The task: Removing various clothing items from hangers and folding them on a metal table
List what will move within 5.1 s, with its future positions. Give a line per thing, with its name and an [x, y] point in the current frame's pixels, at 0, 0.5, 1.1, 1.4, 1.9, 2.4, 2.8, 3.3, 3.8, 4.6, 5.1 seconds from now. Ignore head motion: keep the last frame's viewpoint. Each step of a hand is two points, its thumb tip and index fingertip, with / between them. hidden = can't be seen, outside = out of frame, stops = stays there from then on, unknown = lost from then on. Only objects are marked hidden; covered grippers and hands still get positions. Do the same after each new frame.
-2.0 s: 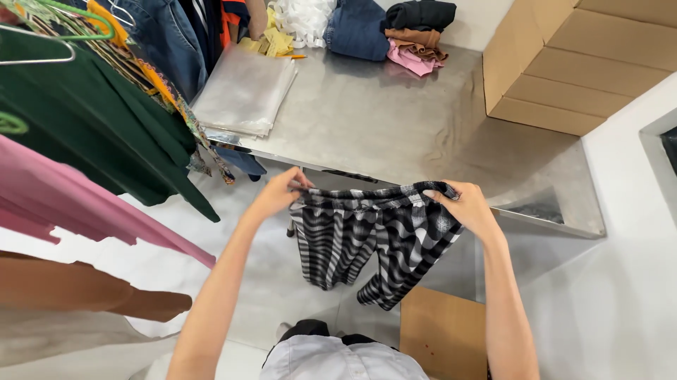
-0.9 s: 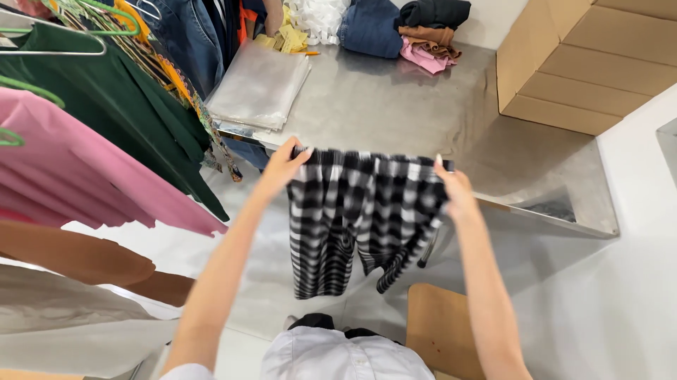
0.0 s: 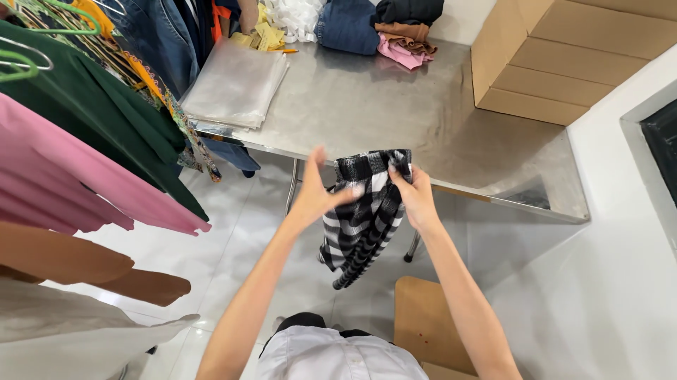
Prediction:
black and white plaid pants: [366, 209] [359, 209] [348, 211] [365, 187] [354, 224] [341, 189] [357, 194] [351, 168] [349, 212] [350, 155] [337, 75]
left hand: [358, 192]/[321, 148] [348, 177]/[345, 174] [320, 156]/[328, 184] [360, 238]/[336, 189] [370, 186]/[363, 186] [353, 171]/[344, 176] [306, 155]/[316, 173] [291, 165]/[347, 169] [362, 193]/[354, 184] [343, 168]/[337, 175] [307, 39]/[334, 64]
right hand: [386, 167]/[386, 169] [431, 147]/[395, 168] [364, 192]/[372, 170] [375, 153]/[378, 161] [384, 172]/[382, 186] [337, 219]/[376, 160] [354, 172]/[378, 160] [361, 153]/[374, 160] [358, 206]/[364, 211] [359, 174]/[364, 164] [359, 102]/[354, 81]

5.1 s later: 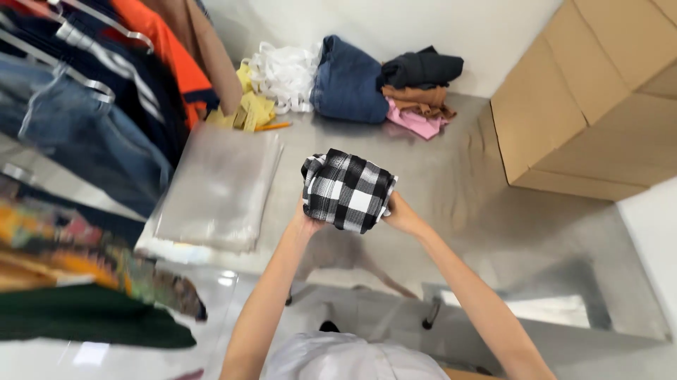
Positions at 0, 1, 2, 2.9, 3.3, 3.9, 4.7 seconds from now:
black and white plaid pants: [347, 190] [353, 69] [353, 76] stops
left hand: [306, 164]/[342, 181] [335, 70]/[326, 62] [325, 91]/[323, 88] [213, 265]/[228, 259] [152, 360]/[171, 352] outside outside
right hand: [375, 215]/[367, 186] [349, 102]/[354, 78] [362, 113]/[361, 104] [458, 224]/[463, 218] [332, 295]/[329, 289] outside outside

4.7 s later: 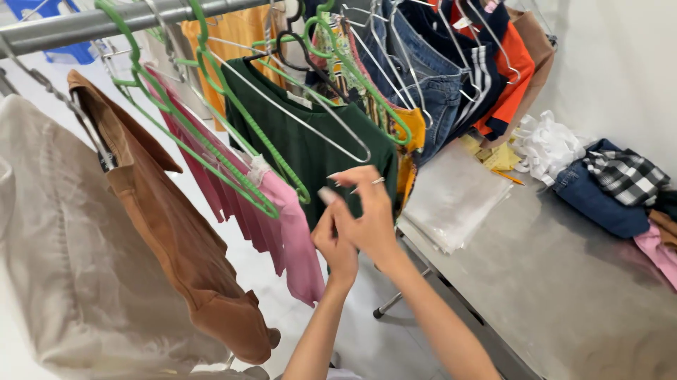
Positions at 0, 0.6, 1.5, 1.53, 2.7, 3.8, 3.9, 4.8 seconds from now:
pink top with lace trim: [254, 201] [251, 187] [290, 226] [294, 227] outside outside outside outside
left hand: [339, 206]/[348, 222] [303, 212]/[319, 232] [326, 220]/[335, 229] [329, 221]/[338, 231] outside/[514, 355] [474, 302]/[461, 300] [480, 308]/[463, 300] outside
right hand: [327, 194]/[334, 179] [309, 191]/[314, 192] [391, 222]/[388, 228] [393, 225]/[390, 230] outside outside outside outside

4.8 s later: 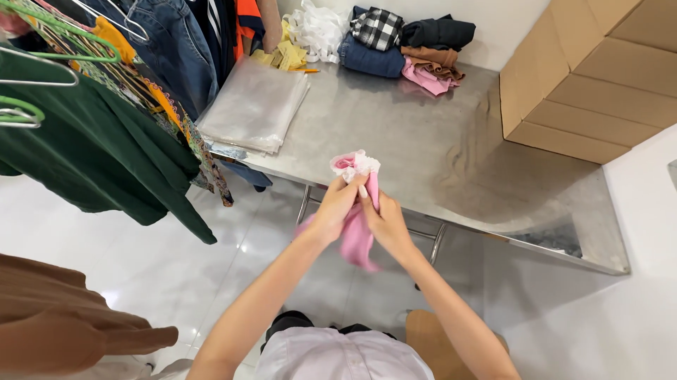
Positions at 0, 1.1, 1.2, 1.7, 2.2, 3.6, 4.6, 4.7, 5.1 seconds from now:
pink top with lace trim: [357, 206] [351, 220] [354, 215] [355, 206] [334, 226] [379, 221] [399, 112] [414, 104] [427, 104]
left hand: [370, 172]/[374, 177] [360, 178]/[363, 180] [364, 181]/[371, 178] [321, 208]/[365, 231] [300, 166]/[319, 173] [375, 193]/[375, 194] [407, 112]/[377, 91] [420, 99]/[392, 84] [441, 80]/[423, 90]
right hand: [360, 192]/[363, 211] [357, 205]/[367, 170] [361, 208]/[368, 159] [358, 175]/[363, 173] [335, 260]/[336, 259] [421, 237]/[419, 229] [446, 110]/[432, 133] [457, 86]/[424, 115] [443, 97]/[436, 99]

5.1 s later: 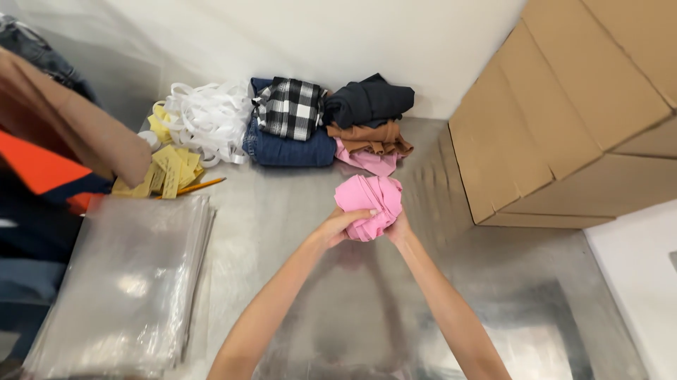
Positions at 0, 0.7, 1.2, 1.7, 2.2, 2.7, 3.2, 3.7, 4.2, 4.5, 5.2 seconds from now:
pink top with lace trim: [370, 204] [384, 76] [373, 89] [364, 86] stops
light blue jeans: [26, 285] [26, 285] [26, 285] [26, 285] [26, 285] [26, 285] [26, 285] outside outside outside outside
left hand: [383, 212]/[362, 200] [383, 78]/[365, 64] [371, 89]/[345, 88] [345, 125]/[345, 124] [198, 272]/[222, 260] [77, 376]/[122, 347] outside outside outside outside outside
right hand: [388, 190]/[380, 187] [388, 80]/[412, 65] [383, 102]/[404, 84] [430, 127]/[426, 122] [467, 201]/[460, 193] [259, 271]/[256, 275] outside outside outside outside outside

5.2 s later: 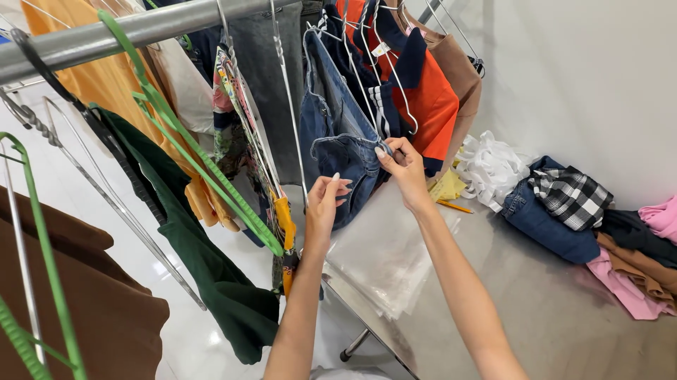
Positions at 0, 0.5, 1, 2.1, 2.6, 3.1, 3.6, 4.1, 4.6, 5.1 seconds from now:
light blue jeans: [338, 148] [339, 149] [330, 155] [312, 295] [332, 319] outside outside outside outside outside
left hand: [338, 175]/[344, 188] [348, 173]/[353, 183] [348, 172]/[353, 174] [288, 207]/[295, 208] [305, 283]/[315, 247] [382, 354]/[389, 342] outside outside outside outside
right hand: [377, 149]/[387, 157] [372, 154]/[380, 158] [373, 159]/[382, 161] [294, 220]/[292, 213] [364, 310]/[380, 289] outside outside outside outside outside

